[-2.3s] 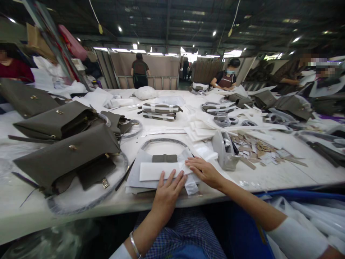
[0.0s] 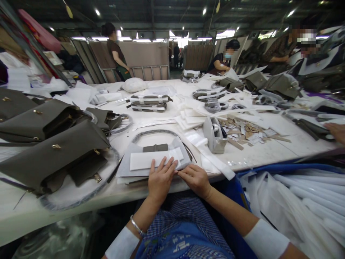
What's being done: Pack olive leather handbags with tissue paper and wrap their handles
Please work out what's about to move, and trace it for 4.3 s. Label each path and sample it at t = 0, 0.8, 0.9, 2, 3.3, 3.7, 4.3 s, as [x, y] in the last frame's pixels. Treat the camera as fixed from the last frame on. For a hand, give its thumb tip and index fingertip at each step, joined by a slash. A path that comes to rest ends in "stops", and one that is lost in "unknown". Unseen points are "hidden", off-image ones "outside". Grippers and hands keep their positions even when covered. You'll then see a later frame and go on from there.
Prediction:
thin white foam wrapping strip: [182, 165] [182, 166] [182, 167] [177, 157] stops
small piece of clear tape: hidden hidden hidden hidden [219, 132] [222, 141] [226, 157]
left hand: [176, 171]/[178, 161] [172, 171]/[177, 162] [172, 171]/[178, 162] [171, 168]/[173, 166] [170, 170]/[175, 164] stops
right hand: [180, 174]/[176, 173] [186, 181]/[179, 181] [185, 181]/[178, 182] [175, 161]/[176, 161] [219, 128]/[218, 131] unknown

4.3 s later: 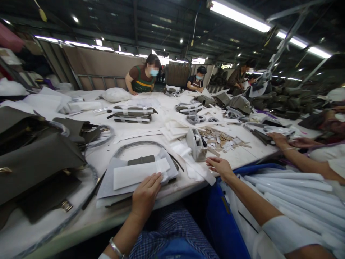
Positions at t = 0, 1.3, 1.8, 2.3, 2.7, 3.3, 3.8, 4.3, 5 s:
thin white foam wrapping strip: [163, 168] [160, 166] [159, 165] [158, 163] [158, 164] [160, 167] [158, 167] [161, 169] [162, 170]
small piece of clear tape: [208, 163] [161, 175] [160, 177] hidden hidden hidden hidden hidden hidden
right hand: [205, 159]/[207, 160] [165, 182]/[164, 178] [162, 174]/[165, 176] [166, 173]/[165, 174] [167, 174]/[166, 174] [170, 189]/[171, 193] [164, 174]/[165, 177] [161, 168]/[158, 166] [158, 165]/[155, 157]

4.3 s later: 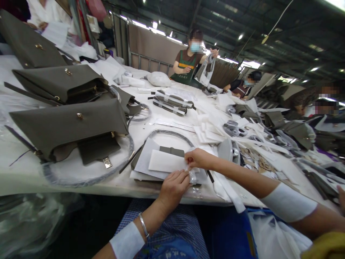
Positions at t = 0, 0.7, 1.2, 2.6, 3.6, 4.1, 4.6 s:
olive handbag with tissue paper and foam pad: [168, 163] [170, 164] [172, 165] [170, 152] [169, 150] [168, 147] [178, 141]
thin white foam wrapping strip: [192, 169] [192, 171] [195, 166] [189, 141] [188, 140] [187, 133] [199, 128]
thin white foam wrapping strip: hidden hidden [221, 160] [217, 161] [202, 170] [194, 164] [179, 174]
left hand: [192, 183]/[191, 177] [192, 184]/[190, 179] [191, 185]/[192, 179] [155, 168]/[161, 156] [154, 167]/[160, 155] [154, 164]/[156, 149] [160, 158]/[167, 145]
right hand: [190, 168]/[188, 164] [187, 163]/[186, 153] [190, 188]/[188, 172] [218, 172]/[218, 163] [204, 180]/[207, 163] [178, 176]/[185, 161] [180, 171]/[175, 164]

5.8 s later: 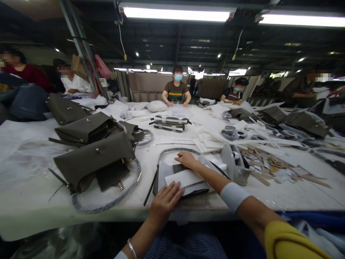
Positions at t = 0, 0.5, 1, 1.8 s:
thin white foam wrapping strip: [206, 165] [207, 170] [207, 176] [211, 173]
thin white foam wrapping strip: [174, 158] [168, 166] [168, 175] [175, 183]
right hand: [175, 159]/[177, 159] [167, 155]/[168, 157] [173, 176]/[167, 178] [181, 172]/[179, 172]

